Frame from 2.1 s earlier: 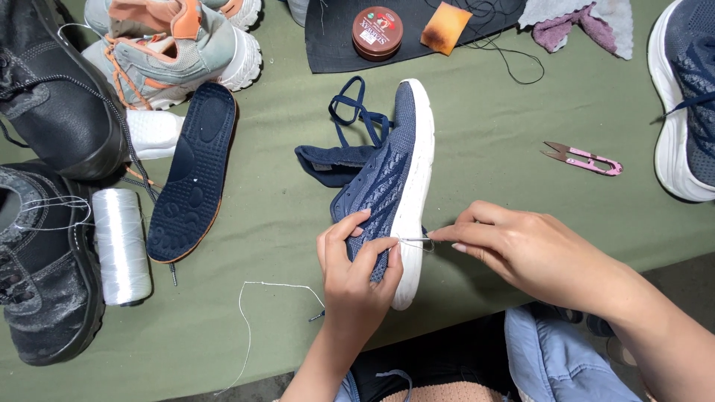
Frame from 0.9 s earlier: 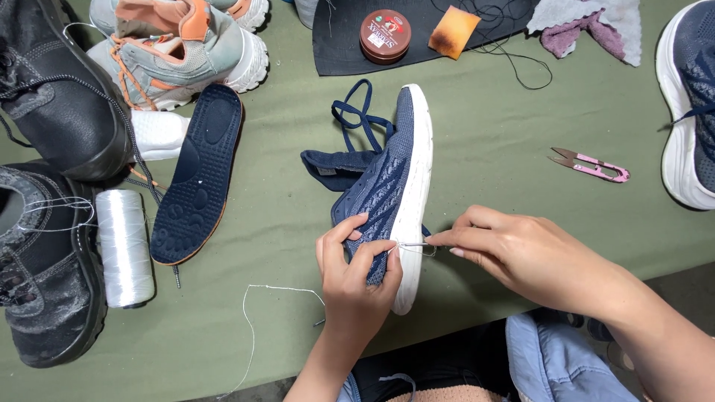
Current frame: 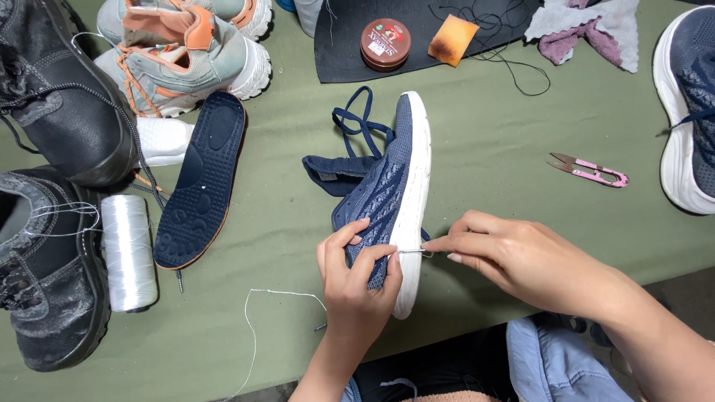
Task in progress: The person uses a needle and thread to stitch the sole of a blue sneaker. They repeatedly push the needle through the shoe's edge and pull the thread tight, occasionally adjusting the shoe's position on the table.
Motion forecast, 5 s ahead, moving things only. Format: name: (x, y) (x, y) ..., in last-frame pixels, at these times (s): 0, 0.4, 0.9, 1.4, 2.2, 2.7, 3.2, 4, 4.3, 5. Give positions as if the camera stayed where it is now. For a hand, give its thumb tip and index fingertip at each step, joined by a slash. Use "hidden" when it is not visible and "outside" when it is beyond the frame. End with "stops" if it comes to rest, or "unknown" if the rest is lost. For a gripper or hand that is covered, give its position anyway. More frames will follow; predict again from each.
blue sneaker with white sole: (391, 201) (392, 200) (393, 205) (386, 214) (430, 205) (400, 220) (397, 227) (396, 225) (396, 224) (402, 214)
wooden-handled stitching awl: (420, 251) (415, 265) (469, 226) (516, 191) stops
white stitching thread: (254, 290) (254, 290) (256, 299) (246, 324) (263, 296) (294, 297) (294, 301) (289, 299) (311, 333) (249, 340)
left hand: (389, 250)/(393, 252) (388, 250)/(401, 250) (385, 283)/(393, 285) (407, 335)/(393, 317) (401, 269)/(402, 270) (400, 293)/(397, 297) (393, 293)/(391, 297) (375, 310)/(375, 316) (282, 360)/(293, 325) (381, 281)/(374, 284)
right hand: (457, 257)/(428, 250) (457, 268)/(420, 264) (502, 210)/(482, 195) (411, 299)/(395, 299) (480, 299)/(444, 303) (446, 327)/(421, 321) (439, 328)/(421, 323) (444, 323)/(425, 324) (443, 325)/(421, 324) (448, 310)/(423, 310)

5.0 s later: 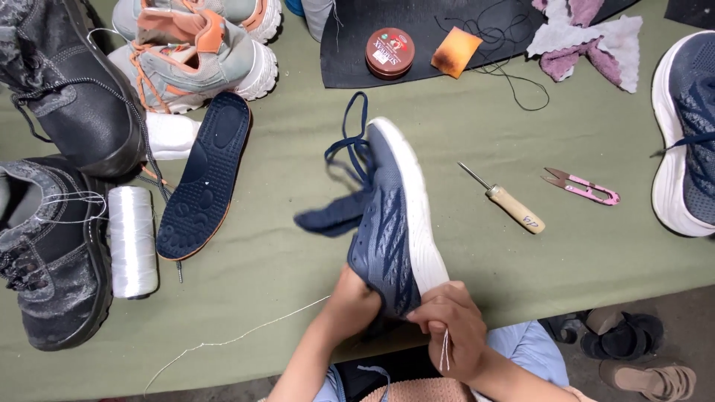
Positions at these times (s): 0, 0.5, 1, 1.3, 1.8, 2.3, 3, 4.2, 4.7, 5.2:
blue sneaker with white sole: (394, 223) (384, 209) (383, 207) (382, 203) (382, 202) (378, 209) (382, 225) stops
white stitching thread: (240, 337) (228, 341) (225, 340) (226, 341) (226, 344) (211, 366) (279, 341) stops
left hand: (372, 285)/(366, 289) (366, 268)/(360, 272) (339, 268)/(334, 270) (338, 270)/(333, 273) (361, 278)/(355, 284) (353, 285)/(345, 292) (572, 348)/(616, 328) outside/(644, 401) outside (250, 305)/(238, 306)
right hand: (430, 320)/(408, 318) (405, 335)/(381, 315) (400, 320)/(384, 312) (400, 314)/(382, 309) (400, 326)/(382, 310) (403, 367)/(385, 361) (440, 72)/(434, 51) (467, 72)/(442, 44) (633, 89)/(632, 57) outside

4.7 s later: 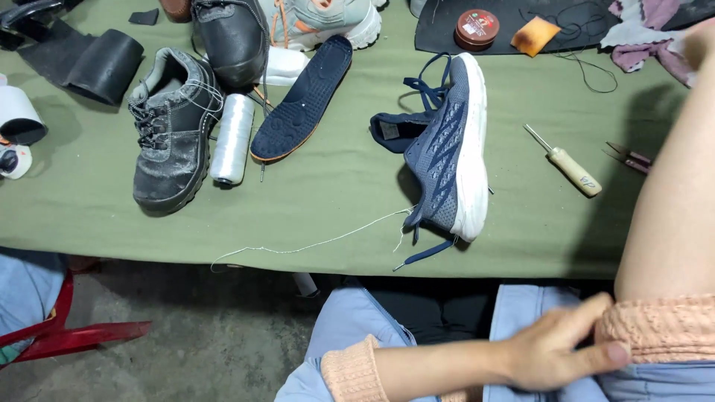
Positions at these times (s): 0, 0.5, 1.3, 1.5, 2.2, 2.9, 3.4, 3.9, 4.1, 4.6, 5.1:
navy and orange insole: (303, 99) (303, 99) (303, 99) (303, 99) (284, 73) (395, 175) (321, 145) (350, 156) (361, 166) (293, 43) (293, 43)
left hand: (618, 353)/(609, 326) (365, 112)/(360, 104) (207, 33)/(158, 30) (178, 55)/(159, 59) (255, 113)/(261, 101) (325, 186)/(327, 165) (365, 201)/(364, 195) (379, 212)/(378, 205) (381, 215)/(375, 208) (263, 68)/(227, 34) (436, 212)/(422, 185)
right hand: (701, 102)/(702, 71) (377, 277)/(385, 258) (298, 340)/(305, 326) (323, 322)/(297, 347) (463, 235)/(446, 224) (451, 184)/(437, 170) (409, 214)/(404, 187) (397, 222)/(397, 210) (401, 223)/(399, 212) (438, 239)/(440, 252) (551, 176)/(562, 150)

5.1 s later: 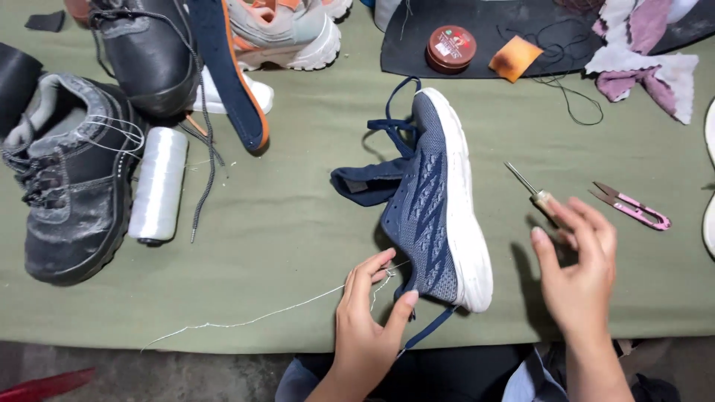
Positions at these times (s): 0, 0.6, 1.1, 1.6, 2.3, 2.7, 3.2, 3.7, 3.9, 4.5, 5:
blue sneaker with white sole: (438, 201) (443, 192) (400, 187) (403, 184) (405, 176) (403, 188) (422, 192) (428, 200) (425, 199) (427, 200) (431, 203)
wooden-handled stitching awl: (542, 201) (542, 201) (551, 208) (577, 231) (469, 239) (470, 239) (488, 249) (473, 256) (544, 254) (407, 260) (410, 269)
white stitching thread: (268, 315) (268, 315) (268, 315) (268, 315) (246, 323) (243, 318) (252, 315) (261, 300) (258, 309) stops
left hand: (410, 294)/(392, 255) (413, 246)/(392, 255) (374, 242)/(355, 230) (367, 243)/(358, 250) (413, 254)/(408, 252) (400, 297)/(397, 296) (394, 237)/(357, 236) (391, 245)/(357, 234) (392, 244)/(354, 241) (393, 265)/(362, 228) (386, 263)/(345, 249)
right hand: (538, 236)/(551, 206) (439, 266)/(447, 267) (528, 219)/(542, 200) (539, 230)/(553, 225) (434, 236)/(419, 262) (430, 251)/(420, 245) (452, 249)/(444, 265) (457, 241)/(459, 256) (513, 246)/(514, 233) (449, 307)/(426, 264) (453, 312)/(432, 272)

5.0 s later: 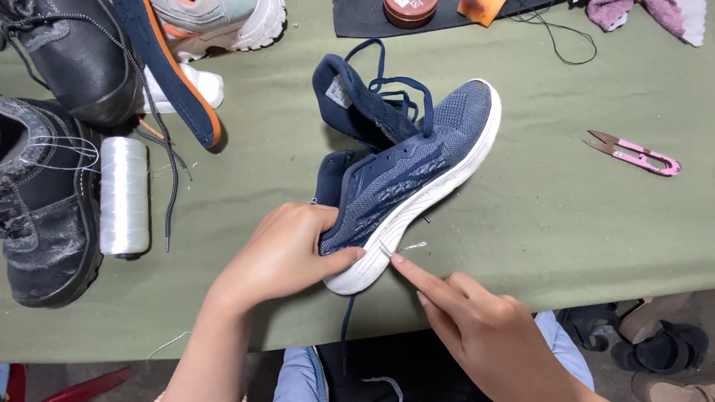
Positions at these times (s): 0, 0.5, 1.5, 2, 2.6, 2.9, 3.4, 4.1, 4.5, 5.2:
left hand: (357, 254)/(306, 247) (357, 251)/(303, 244) (356, 250)/(300, 241) (356, 250)/(302, 241) (357, 250)/(303, 243) (356, 251)/(305, 245) (357, 250)/(303, 242) (359, 253)/(306, 243) (369, 261)/(318, 251) (373, 259)/(332, 257)
right hand: (428, 299)/(400, 261) (425, 291)/(395, 257) (424, 293)/(404, 261) (421, 295)/(402, 262) (422, 295)/(401, 262) (425, 297)/(402, 266) (426, 295)/(402, 264) (423, 293)/(398, 266) (453, 297)/(402, 257) (423, 303)/(395, 266)

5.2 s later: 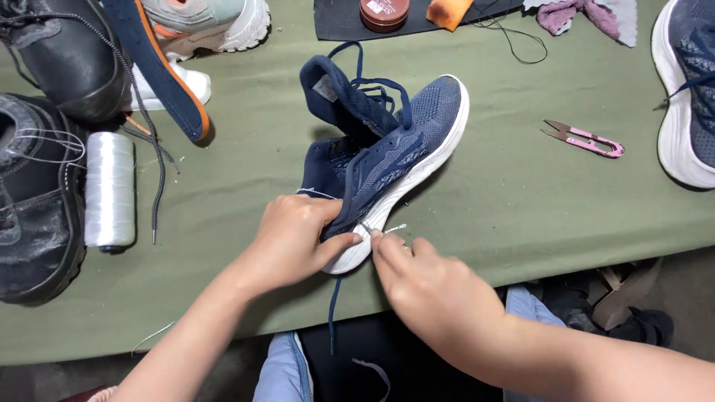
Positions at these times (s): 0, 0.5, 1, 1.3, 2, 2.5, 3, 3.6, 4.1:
wooden-handled stitching awl: (371, 231) (409, 250) (395, 256) (405, 252) (367, 226) (367, 234) (408, 261) (409, 254) (409, 252)
left hand: (356, 236)/(317, 235) (354, 236)/(330, 235) (362, 239)/(330, 233) (352, 240)/(346, 236) (342, 232)/(322, 232) (349, 234)/(328, 233) (355, 242)/(329, 238) (357, 239)/(316, 237) (362, 237)/(324, 237)
right hand: (403, 273)/(376, 239) (396, 262)/(377, 242) (400, 260)/(377, 234) (402, 263)/(382, 249) (392, 250)/(376, 243) (384, 248)/(371, 236) (400, 264)/(385, 236) (417, 274)/(385, 233) (404, 258)/(379, 232)

